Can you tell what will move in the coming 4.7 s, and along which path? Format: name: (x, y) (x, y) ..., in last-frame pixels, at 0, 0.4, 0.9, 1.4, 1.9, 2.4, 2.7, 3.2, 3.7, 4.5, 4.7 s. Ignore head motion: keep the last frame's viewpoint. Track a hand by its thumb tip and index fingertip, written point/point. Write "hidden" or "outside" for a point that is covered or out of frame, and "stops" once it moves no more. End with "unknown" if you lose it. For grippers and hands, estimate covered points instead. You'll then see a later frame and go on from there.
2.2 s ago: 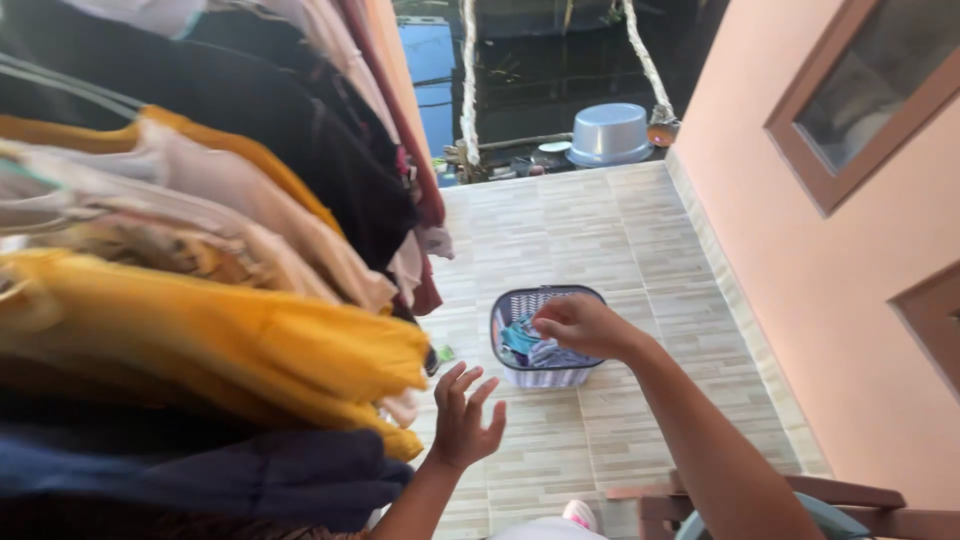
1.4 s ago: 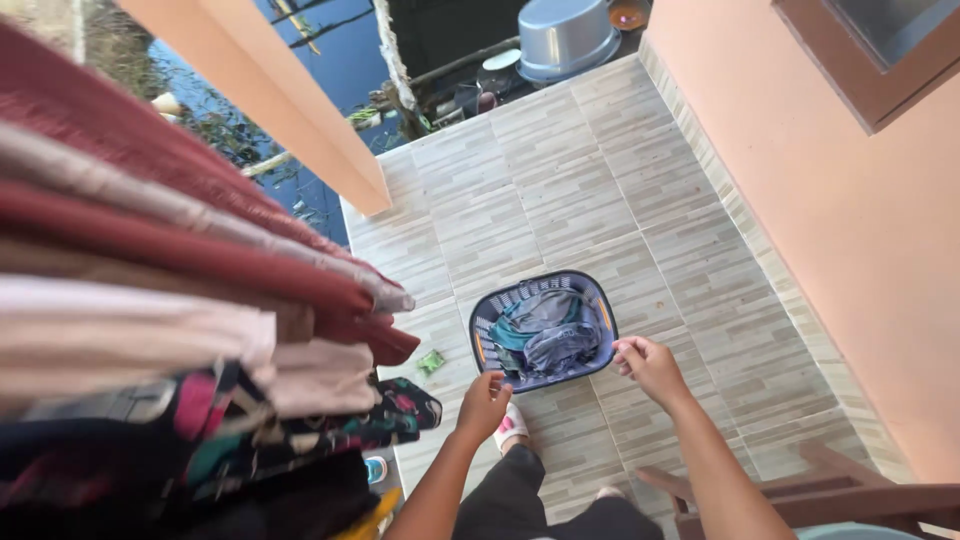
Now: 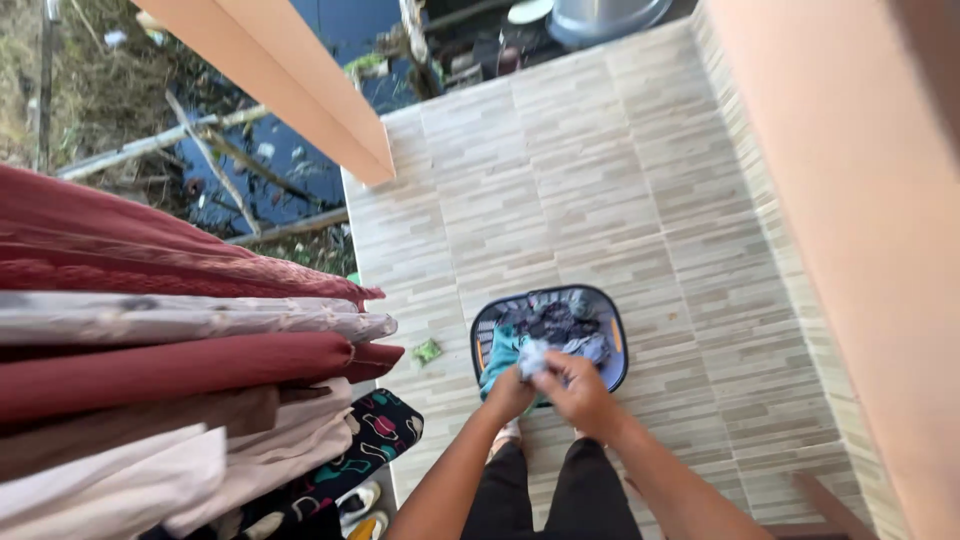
teal and grey polo shirt: (518, 360) (574, 394) (609, 409) (588, 409) (558, 412) (633, 519) (698, 538) outside (634, 488) (689, 497) (703, 527)
left hand: (540, 381)/(535, 369) (530, 371)/(561, 351) (481, 387)/(543, 411) (508, 415)/(606, 537) (396, 364)/(450, 375) (481, 517)/(504, 482) outside outside outside outside/(690, 514) outside/(708, 521)
right hand: (535, 379)/(529, 376) (624, 510)/(634, 400) (791, 481)/(738, 439) (654, 425)/(642, 416) (812, 494)/(686, 485) outside outside outside/(918, 412) outside outside/(711, 514) outside

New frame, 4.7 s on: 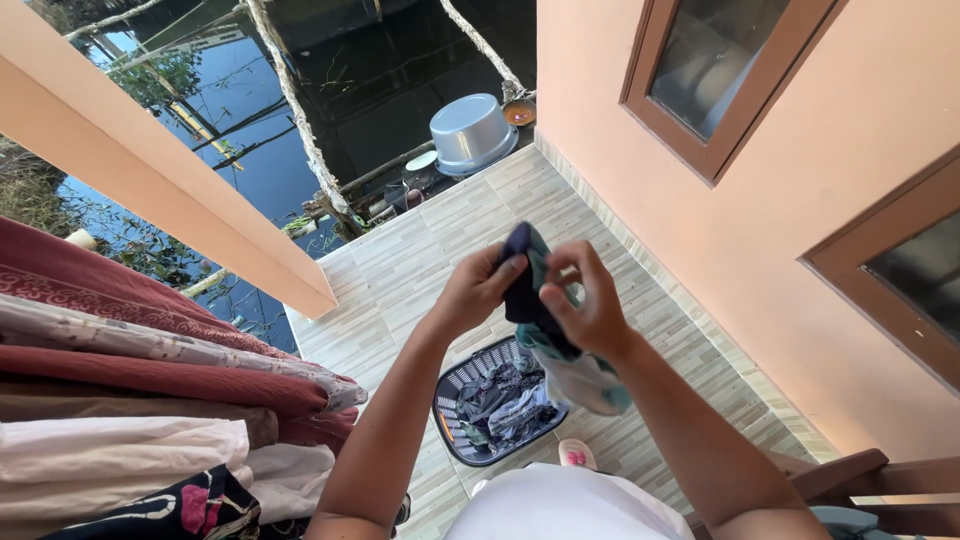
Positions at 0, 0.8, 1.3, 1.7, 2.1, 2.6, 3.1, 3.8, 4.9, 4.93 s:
teal and grey polo shirt: (555, 327) (520, 332) (554, 343) (558, 299) (559, 292) (519, 311) (536, 318) (550, 366) outside outside
left hand: (525, 268)/(521, 277) (503, 299)/(496, 305) (547, 333)/(544, 305) (545, 299)/(549, 292) (517, 317)/(524, 326) (410, 229)/(404, 256) (557, 337)/(516, 320) (554, 350)/(552, 342) outside outside
right hand: (543, 289)/(551, 264) (518, 302)/(533, 296) (525, 284)/(514, 267) (619, 235)/(543, 228) (616, 224)/(584, 201) (602, 258)/(589, 269) (553, 254)/(542, 259) (672, 350)/(661, 343) outside outside

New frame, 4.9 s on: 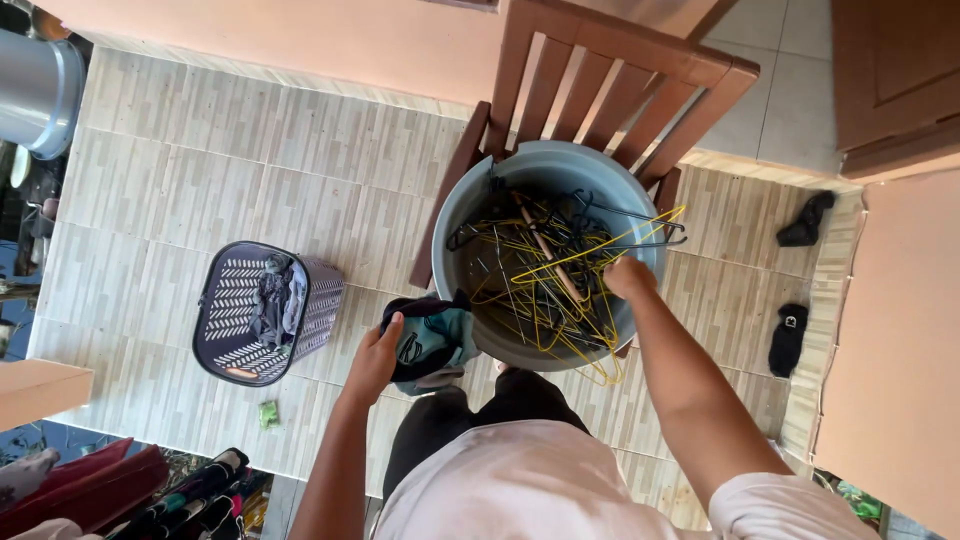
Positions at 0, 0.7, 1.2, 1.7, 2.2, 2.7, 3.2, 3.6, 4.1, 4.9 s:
teal and grey polo shirt: (430, 345) (450, 348) (449, 351) (450, 339) (472, 325) stops
yellow wire hanger: (603, 255) (631, 279) (614, 287) (605, 244) (596, 244) (596, 226) (571, 255) (584, 281) (606, 288) (588, 250)
left hand: (396, 318)/(410, 336) (438, 320)/(444, 326) (433, 318)/(437, 322) (436, 311)/(439, 321) (461, 315)/(461, 327) (457, 320)/(457, 334) (462, 320)/(462, 334) (463, 323)/(461, 339) (462, 327)/(460, 340) (458, 330)/(453, 342)
right hand: (607, 266)/(614, 271) (638, 308)/(633, 311) (610, 324)/(617, 333) (613, 282)/(629, 298) (603, 286)/(619, 287) (610, 274)/(613, 275) (603, 296)/(604, 297) (608, 289)/(601, 288) (620, 293)/(615, 284) (618, 271)/(617, 275)

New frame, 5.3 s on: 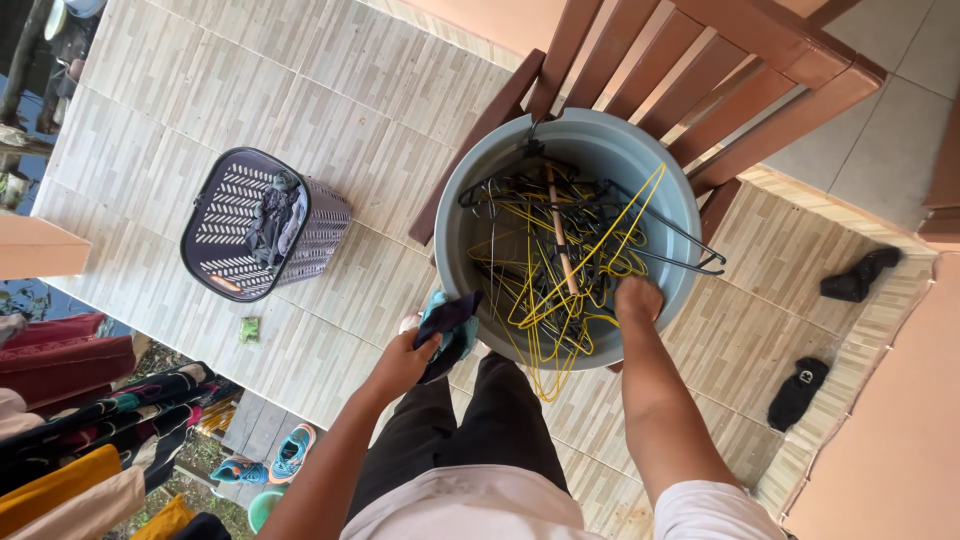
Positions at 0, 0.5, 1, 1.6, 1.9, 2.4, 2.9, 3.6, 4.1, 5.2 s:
teal and grey polo shirt: (449, 332) (451, 337) (428, 347) (278, 425) (236, 434) (206, 468) (190, 480) (185, 464) (230, 442) (119, 452)
yellow wire hanger: (597, 258) (599, 244) (611, 255) (397, 333) (440, 359) (375, 347) (372, 313) (281, 456) (217, 308) outside
left hand: (439, 335)/(434, 344) (444, 336)/(438, 346) (418, 316)/(415, 324) (214, 372)/(250, 340) (140, 366)/(184, 334) (183, 417)/(177, 388) (107, 439)/(102, 418) (122, 402)/(152, 368) (125, 458)/(91, 431) (38, 386)/outside
right hand: (628, 280)/(625, 286) (637, 268)/(638, 276) (686, 269)/(663, 275) (579, 287)/(524, 273) (368, 208)/(335, 195) (311, 212)/(313, 219) (273, 168)/(291, 162) (132, 285)/(140, 285) (181, 156)/(192, 158) outside

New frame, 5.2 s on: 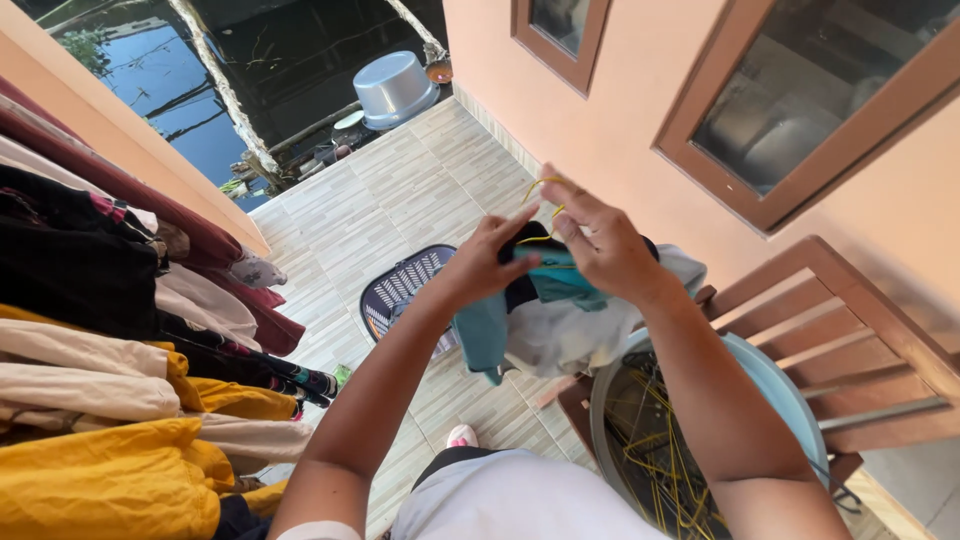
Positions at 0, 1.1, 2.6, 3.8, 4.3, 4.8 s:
teal and grey polo shirt: (567, 310) (370, 152) (257, 70) outside outside outside
yellow wire hanger: (547, 240) (376, 98) (219, 16) outside outside outside
left hand: (533, 248)/(529, 205) (336, 141)/(325, 131) (180, 61)/(168, 63) outside outside (64, 99)/(2, 104)
right hand: (557, 218)/(544, 183) (377, 69)/(395, 93) (288, 15)/outside outside outside outside

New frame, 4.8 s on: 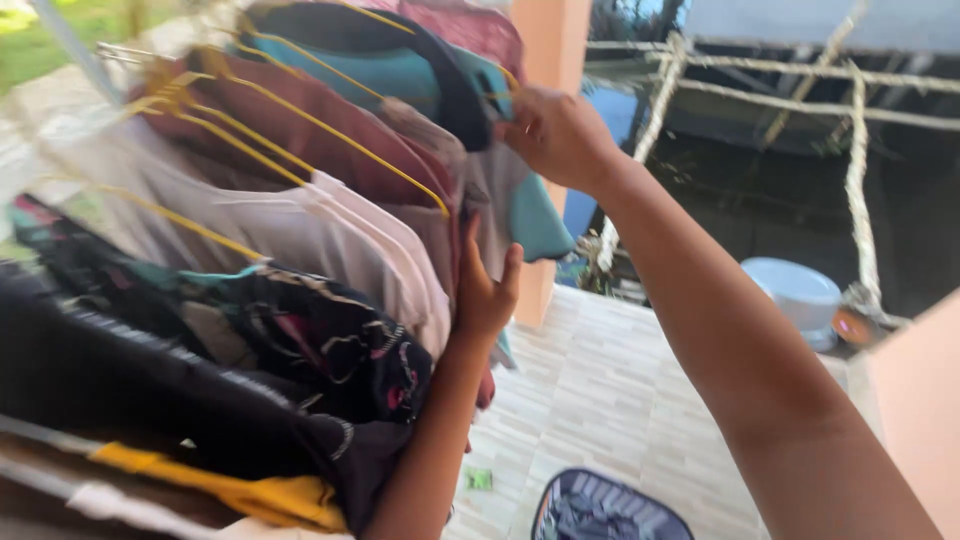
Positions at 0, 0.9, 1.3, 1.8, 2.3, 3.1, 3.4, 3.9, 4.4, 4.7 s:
teal and grey polo shirt: (458, 135) (383, 362) stops
grey-blue garment: hidden outside outside outside outside (579, 526) (583, 510) (576, 492) stops
purple patterned garment: hidden (694, 465) (694, 465) (694, 465) (694, 465) (694, 465) (683, 460) (735, 414) (814, 374) (807, 418)
left hand: (517, 247)/(478, 212) (595, 496)/(593, 505) (610, 511)/(609, 515) (601, 519)/(598, 522) (604, 515)/(609, 534) (578, 502)/(582, 506) (586, 508)/(582, 503) (619, 534)/(614, 516) (671, 435)/(681, 428) (729, 380)/(733, 381)
right hand: (496, 131)/(517, 116) (686, 531)/(683, 539) (643, 513)/(642, 518) outside outside (639, 528)/(640, 535) (622, 521)/(629, 525) (638, 528)/(634, 533) (735, 455)/(735, 428) (819, 459)/(808, 458)

